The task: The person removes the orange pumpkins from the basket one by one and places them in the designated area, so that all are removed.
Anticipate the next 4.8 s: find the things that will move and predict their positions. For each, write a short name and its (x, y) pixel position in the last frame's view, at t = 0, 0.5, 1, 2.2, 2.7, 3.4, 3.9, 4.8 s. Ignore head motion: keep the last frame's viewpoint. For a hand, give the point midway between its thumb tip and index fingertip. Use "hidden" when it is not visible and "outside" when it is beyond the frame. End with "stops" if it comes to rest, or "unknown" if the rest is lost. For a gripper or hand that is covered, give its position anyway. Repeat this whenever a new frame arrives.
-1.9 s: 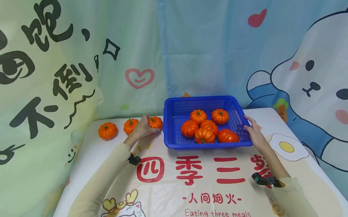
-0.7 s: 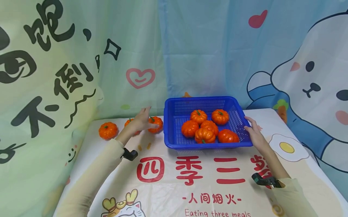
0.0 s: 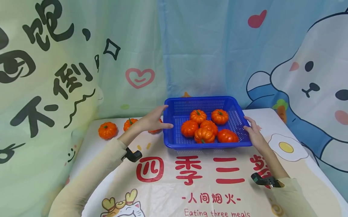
small orange pumpkin: (189, 128) (189, 128) (189, 128) (190, 128) (188, 125) (177, 123) (174, 132) (168, 136)
left hand: (175, 115) (192, 102) (195, 105) (199, 127) (198, 122) (183, 120) (180, 129) (170, 136)

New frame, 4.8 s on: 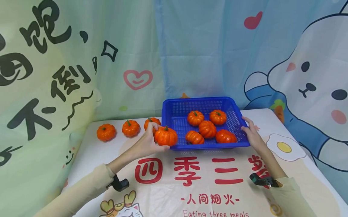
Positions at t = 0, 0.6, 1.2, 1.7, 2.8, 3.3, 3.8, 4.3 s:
small orange pumpkin: (166, 137) (156, 136) (127, 147) (103, 148) stops
left hand: (169, 137) (159, 138) (130, 148) (109, 149) (105, 149) (111, 145) (136, 152) (155, 162)

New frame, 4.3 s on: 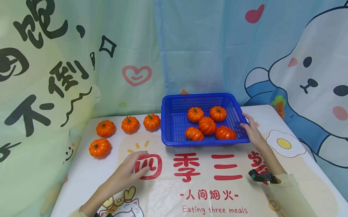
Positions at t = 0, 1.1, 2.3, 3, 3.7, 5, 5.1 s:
small orange pumpkin: (194, 134) (194, 134) (193, 135) (192, 130) (181, 137) (159, 147) (157, 148)
left hand: (154, 159) (186, 154) (201, 135) (199, 126) (185, 135) (167, 147) (165, 147)

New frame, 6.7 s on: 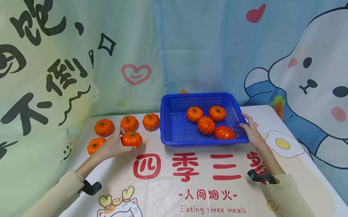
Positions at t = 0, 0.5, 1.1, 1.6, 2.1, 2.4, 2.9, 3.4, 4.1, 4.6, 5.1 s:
left hand: (136, 141) (131, 140) (132, 140) (132, 140) (134, 136) (145, 138) (160, 144) (177, 138) (204, 119) (215, 119) (213, 124)

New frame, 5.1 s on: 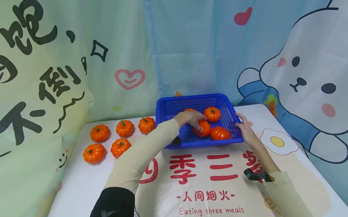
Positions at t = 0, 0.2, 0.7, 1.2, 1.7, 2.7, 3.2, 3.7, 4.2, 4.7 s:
small orange pumpkin: (202, 128) (203, 128) (202, 126) (188, 120) (168, 137) (156, 142) (152, 144) (149, 142) (143, 143) (141, 146)
left hand: (208, 124) (207, 125) (206, 123) (191, 120) (170, 134) (159, 141) (160, 142) (155, 141) (152, 142) (145, 146)

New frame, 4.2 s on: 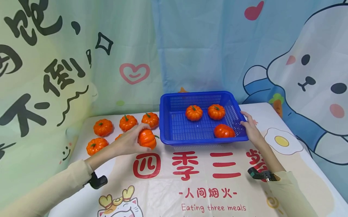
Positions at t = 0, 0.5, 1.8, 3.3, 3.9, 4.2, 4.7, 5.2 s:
left hand: (156, 138) (149, 142) (158, 139) (169, 131) (188, 117) (205, 97) (219, 102) (232, 126)

